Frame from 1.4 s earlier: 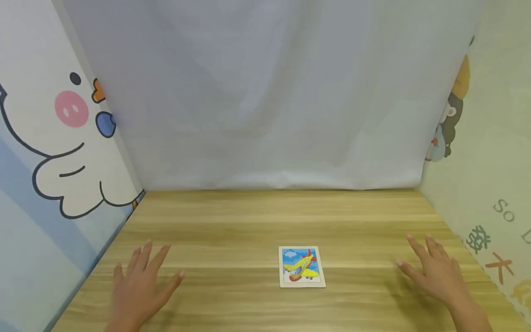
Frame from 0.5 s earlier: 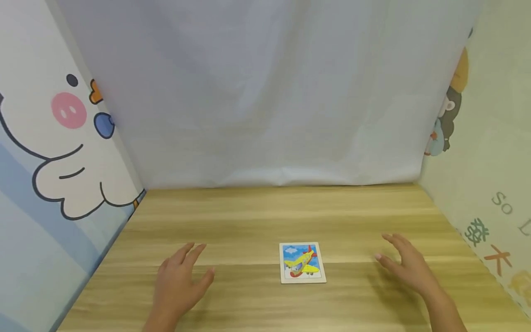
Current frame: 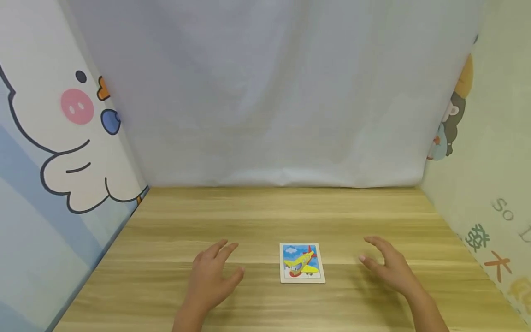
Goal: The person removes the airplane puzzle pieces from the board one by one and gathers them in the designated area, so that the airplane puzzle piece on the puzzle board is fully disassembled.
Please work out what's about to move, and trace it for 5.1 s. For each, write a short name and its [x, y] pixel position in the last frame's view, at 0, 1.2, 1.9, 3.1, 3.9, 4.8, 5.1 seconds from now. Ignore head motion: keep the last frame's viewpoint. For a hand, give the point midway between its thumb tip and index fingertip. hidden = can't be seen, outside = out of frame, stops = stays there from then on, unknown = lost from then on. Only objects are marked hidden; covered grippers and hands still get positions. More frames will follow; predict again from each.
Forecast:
left hand: [239, 251] [286, 265] [297, 269] [299, 277] stops
right hand: [353, 242] [323, 238] [306, 235] [286, 240] [286, 246] [286, 242] [287, 237]

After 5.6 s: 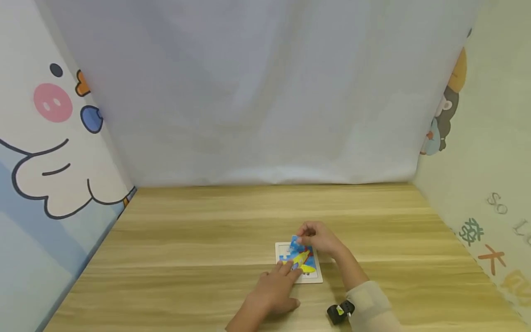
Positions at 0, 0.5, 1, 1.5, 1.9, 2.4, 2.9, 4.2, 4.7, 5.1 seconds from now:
blue puzzle piece with cloud: [296, 243] [317, 232] [321, 225] stops
right hand: [294, 234] [313, 225] [317, 216] [315, 217] [316, 215] [317, 221] [305, 226] [294, 244] stops

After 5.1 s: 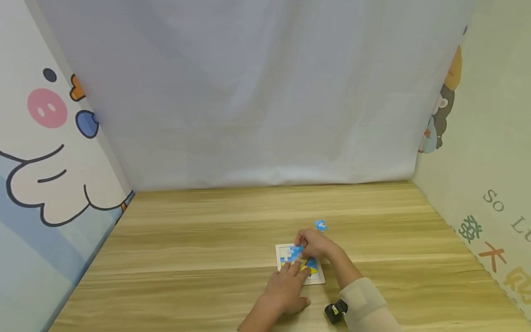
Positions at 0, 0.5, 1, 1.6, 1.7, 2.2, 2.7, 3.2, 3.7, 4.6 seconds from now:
blue sky puzzle piece: [296, 250] [296, 250] [296, 250] [296, 249] [295, 250] [295, 248] [295, 248] [298, 249] [313, 246] [335, 237]
right hand: [294, 247] [294, 246] [294, 247] [294, 246] [293, 246] [291, 243] [293, 242] [296, 241] [309, 240] [331, 230]

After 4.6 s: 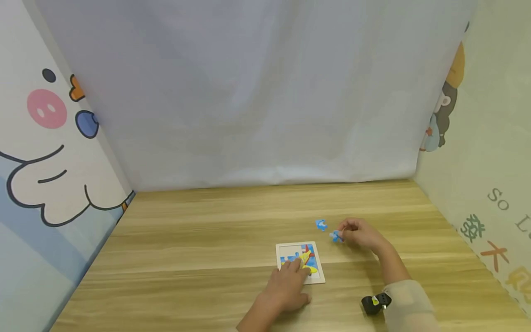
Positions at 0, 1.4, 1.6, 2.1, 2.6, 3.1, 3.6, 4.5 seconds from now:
blue sky puzzle piece: [336, 236] [340, 223] stops
right hand: [332, 229] [332, 216] [333, 216] [335, 216] [332, 223] [322, 231] [310, 236] [305, 245]

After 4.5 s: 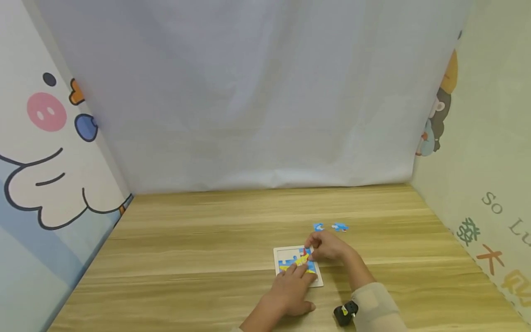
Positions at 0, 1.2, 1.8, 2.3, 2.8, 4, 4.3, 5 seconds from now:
puzzle piece with airplane tail: [305, 254] [306, 253] [306, 253] [306, 252] [306, 252] [305, 250] [318, 245] [350, 237]
left hand: [310, 283] [310, 283] [310, 283] [310, 283] [310, 283] [310, 281] [306, 279] [296, 290]
right hand: [303, 248] [303, 248] [302, 248] [302, 247] [301, 247] [301, 241] [312, 236] [343, 228]

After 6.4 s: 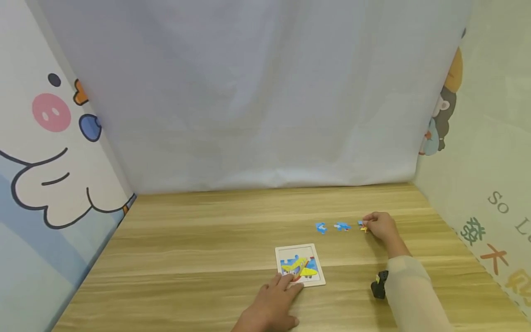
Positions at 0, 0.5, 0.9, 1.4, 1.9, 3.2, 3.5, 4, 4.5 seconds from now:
right hand: [355, 219] [356, 217] [348, 219] [338, 226] [321, 233] [289, 252] [287, 255] stops

